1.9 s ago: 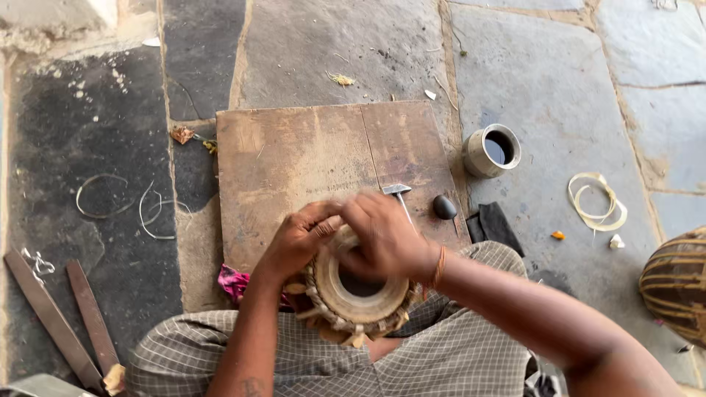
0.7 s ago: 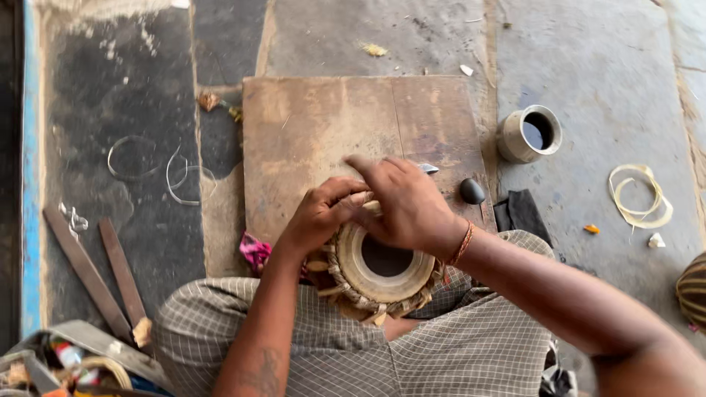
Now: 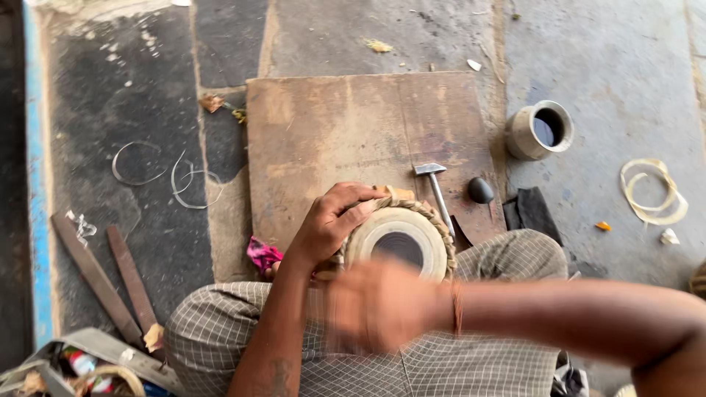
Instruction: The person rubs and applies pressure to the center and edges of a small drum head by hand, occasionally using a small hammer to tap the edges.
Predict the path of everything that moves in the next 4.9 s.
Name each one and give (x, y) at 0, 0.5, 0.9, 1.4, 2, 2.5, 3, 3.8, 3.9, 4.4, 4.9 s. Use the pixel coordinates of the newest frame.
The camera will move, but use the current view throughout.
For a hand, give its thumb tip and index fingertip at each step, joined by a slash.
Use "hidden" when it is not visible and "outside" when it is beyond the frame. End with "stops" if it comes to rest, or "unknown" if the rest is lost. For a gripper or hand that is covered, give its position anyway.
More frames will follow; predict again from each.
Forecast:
small tabla drum with black center: (394, 254) (398, 259) (397, 254) (393, 261) (385, 263) (390, 268) (394, 256) (395, 266) (399, 255) (394, 268) (397, 257)
left hand: (366, 213)/(373, 197) (371, 209)/(360, 208) (375, 212)/(384, 194) (375, 215)/(382, 198) (369, 217)/(379, 203) (370, 217)/(378, 200) (364, 218)/(376, 200) (368, 214)/(380, 203) (368, 211)/(379, 198) (373, 228)/(378, 204) (373, 206)/(383, 195)
right hand: (353, 325)/(339, 300) (373, 255)/(364, 227) (367, 377)/(341, 326) (378, 312)/(362, 262) (369, 285)/(372, 249) (350, 263)/(358, 235) (365, 367)/(331, 326) (357, 260)/(346, 235) (366, 387)/(318, 326) (342, 263)/(347, 225) (367, 272)/(341, 245)

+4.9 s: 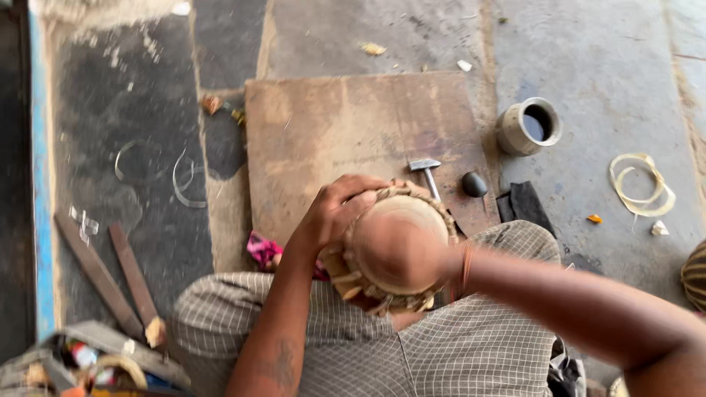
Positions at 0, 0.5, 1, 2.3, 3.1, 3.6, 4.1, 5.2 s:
right hand: (368, 260)/(342, 234) (367, 294)/(326, 270) (365, 214)/(354, 176) (364, 291)/(346, 262) (364, 224)/(358, 194) (375, 279)/(356, 239) (386, 282)/(365, 236) (360, 259)/(351, 229)

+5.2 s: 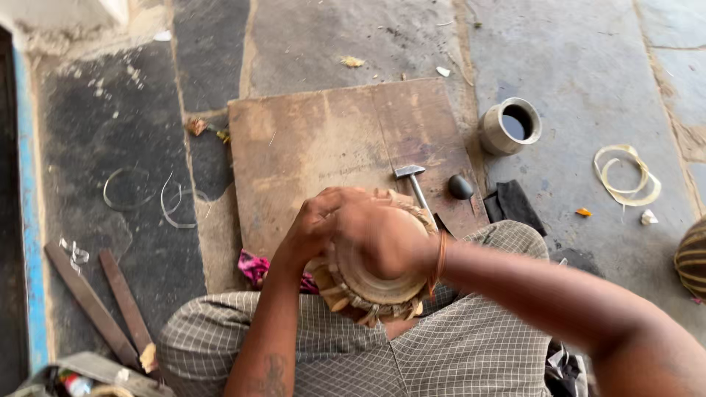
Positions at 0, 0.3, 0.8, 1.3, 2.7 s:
right hand: (345, 269)/(333, 240) (350, 242)/(343, 219) (368, 333)/(353, 295) (377, 272)/(359, 245) (377, 277)/(353, 248)

